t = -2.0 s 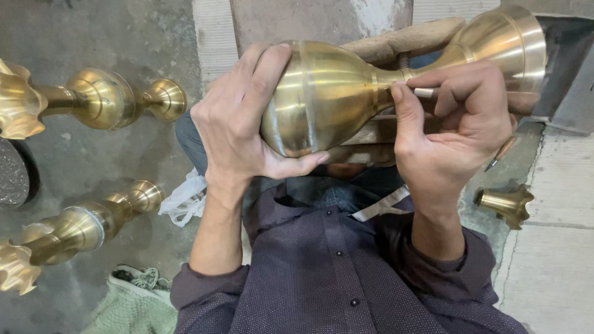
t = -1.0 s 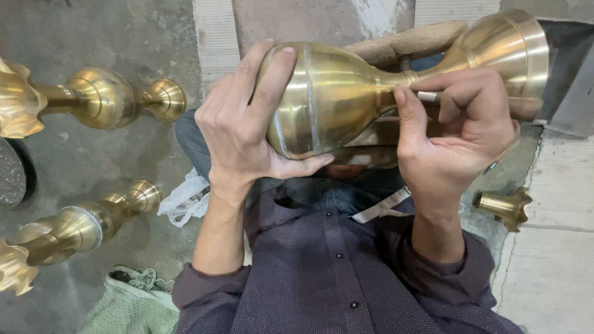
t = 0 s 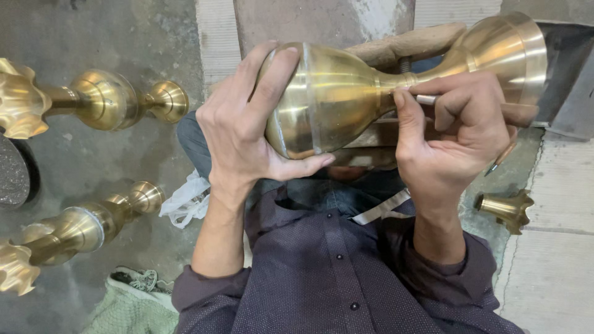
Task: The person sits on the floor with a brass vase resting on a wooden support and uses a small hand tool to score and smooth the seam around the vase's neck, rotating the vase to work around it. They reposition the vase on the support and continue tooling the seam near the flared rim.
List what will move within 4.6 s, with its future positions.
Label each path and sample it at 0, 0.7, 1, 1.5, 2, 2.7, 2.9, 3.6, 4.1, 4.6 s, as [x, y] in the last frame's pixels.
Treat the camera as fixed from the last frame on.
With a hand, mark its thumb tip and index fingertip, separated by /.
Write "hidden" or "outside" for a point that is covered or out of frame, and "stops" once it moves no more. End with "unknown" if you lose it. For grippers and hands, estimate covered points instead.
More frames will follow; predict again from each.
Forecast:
brass vase with silver seam bands: [371, 92] [373, 91] [375, 92] [371, 89] [359, 85] [370, 99] [380, 94] [432, 46] [435, 52] [402, 79]
small wooden-handled scraping tool: [459, 104] [463, 111] [456, 142] [423, 172] [383, 185] [466, 196] [487, 190] [590, 139] [576, 154] [581, 116]
left hand: [337, 146]/[294, 52] [329, 127]/[289, 45] [331, 141]/[294, 36] [319, 136]/[295, 43] [266, 153]/[296, 101] [348, 189]/[391, 144] [372, 187]/[384, 125] [357, 108]/[343, 94] [330, 22]/outside [310, 119]/[278, 115]
right hand: [397, 93]/[430, 122] [398, 94]/[434, 127] [406, 123]/[436, 152] [386, 177]/[405, 180] [349, 207]/[356, 171] [419, 200]/[444, 164] [446, 184]/[465, 163] [568, 101]/[552, 102] [538, 108]/[545, 127] [536, 79]/[548, 82]

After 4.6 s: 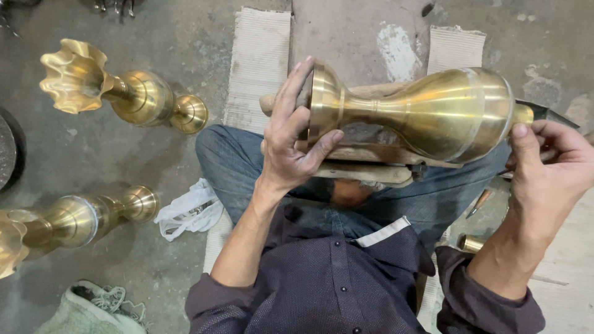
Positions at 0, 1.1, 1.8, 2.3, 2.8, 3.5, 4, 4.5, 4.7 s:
brass vase with silver seam bands: [420, 111] [441, 61] [367, 124] [370, 118] [373, 114] [379, 119] stops
small wooden-handled scraping tool: [549, 156] [459, 200] [491, 175] [520, 121] [534, 116] [525, 164] [524, 169] [516, 172] [541, 159]
left hand: [344, 132]/[316, 125] [442, 120]/[443, 7] [348, 178]/[378, 140] [326, 162]/[286, 122] [337, 149]/[306, 73] [349, 141]/[320, 68] stops
right hand: [516, 126]/[524, 130] [429, 206]/[430, 197] [478, 155]/[464, 153] [483, 103]/[470, 112] [500, 105]/[480, 141] [479, 164]/[494, 158] [471, 167]/[490, 166] [468, 171]/[483, 170] [494, 147]/[502, 147]

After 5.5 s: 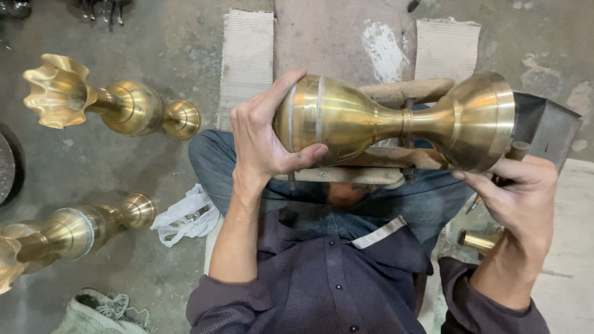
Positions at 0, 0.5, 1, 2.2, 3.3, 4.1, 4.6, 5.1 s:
small wooden-handled scraping tool: [501, 173] [507, 174] [509, 172] [515, 164] [528, 155] [526, 105] [533, 108] [518, 129]
right hand: [463, 169]/[470, 164] [467, 183]/[478, 167] [459, 173]/[475, 159] [466, 160]/[477, 145] [482, 154]/[485, 144] [489, 98]/[492, 101] [505, 99]/[493, 117] [491, 131]/[484, 132]

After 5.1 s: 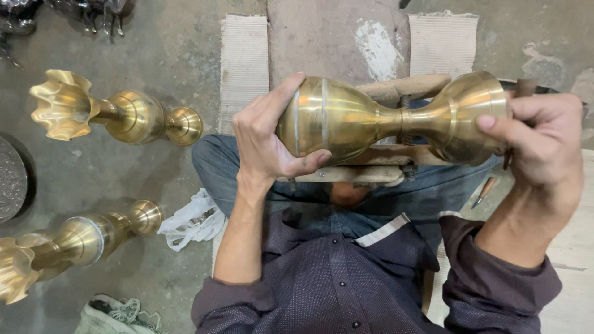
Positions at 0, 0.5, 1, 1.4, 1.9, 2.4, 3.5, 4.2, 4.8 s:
brass vase with silver seam bands: [368, 120] [368, 119] [370, 117] [370, 115] [374, 113] [378, 112] [427, 137] [376, 115] [385, 115]
small wooden-handled scraping tool: [517, 121] [522, 139] [512, 142] [514, 106] [526, 90] [533, 83] [280, 23] [270, 153] [375, 110]
left hand: [334, 148]/[300, 76] [338, 149]/[302, 79] [339, 149]/[301, 79] [338, 156]/[299, 88] [313, 169]/[298, 73] [311, 166]/[295, 77] [454, 211]/[381, 128] [293, 175]/[271, 163] [312, 154]/[296, 143]
right hand: [489, 124]/[483, 125] [482, 141]/[489, 149] [471, 142]/[479, 142] [487, 86]/[490, 109] [491, 81]/[495, 103] [497, 64]/[499, 84] [339, 90]/[357, 68] [299, 176]/[273, 158] [345, 110]/[362, 68]

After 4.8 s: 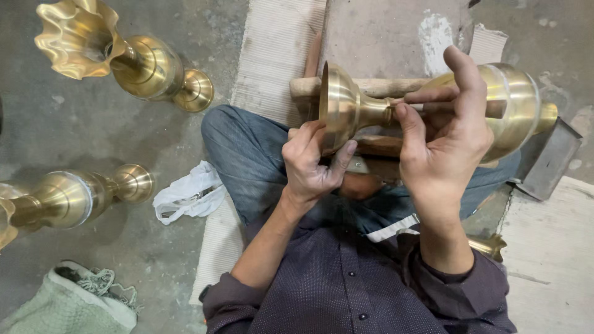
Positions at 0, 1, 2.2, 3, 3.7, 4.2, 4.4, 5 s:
brass vase with silver seam bands: [444, 113] [437, 99] [435, 101] [432, 97] stops
small wooden-handled scraping tool: [445, 106] [442, 114] [434, 123] [436, 122] [431, 126] [431, 124] [432, 124] [433, 117]
left hand: [353, 142]/[339, 127] [361, 140]/[344, 132] [360, 145]/[335, 125] [361, 144]/[336, 123] [366, 133]/[340, 119] [356, 145]/[333, 133] [360, 140]/[333, 130] [355, 145]/[332, 126]
right hand: [407, 101]/[449, 59] [397, 102]/[433, 102] [398, 116]/[429, 132] [398, 111]/[429, 133] [396, 115]/[429, 137] [395, 113]/[426, 136] stops

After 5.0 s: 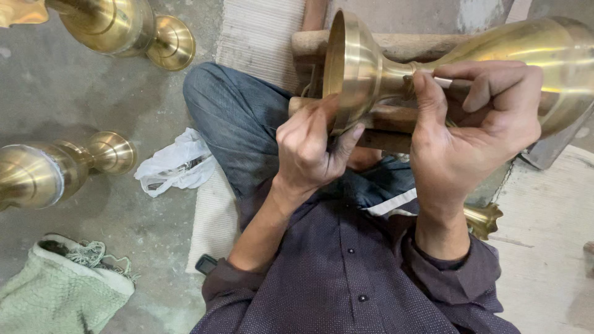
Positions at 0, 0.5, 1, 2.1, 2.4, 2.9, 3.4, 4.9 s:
small wooden-handled scraping tool: [469, 88] [465, 98] [468, 94] [464, 98] [462, 101] [465, 95] stops
left hand: [368, 119]/[342, 94] [371, 113]/[340, 103] [364, 119]/[340, 103] [363, 121]/[338, 109] [372, 104]/[343, 88] [361, 120]/[339, 103] [370, 115]/[340, 96] [370, 116]/[338, 103]

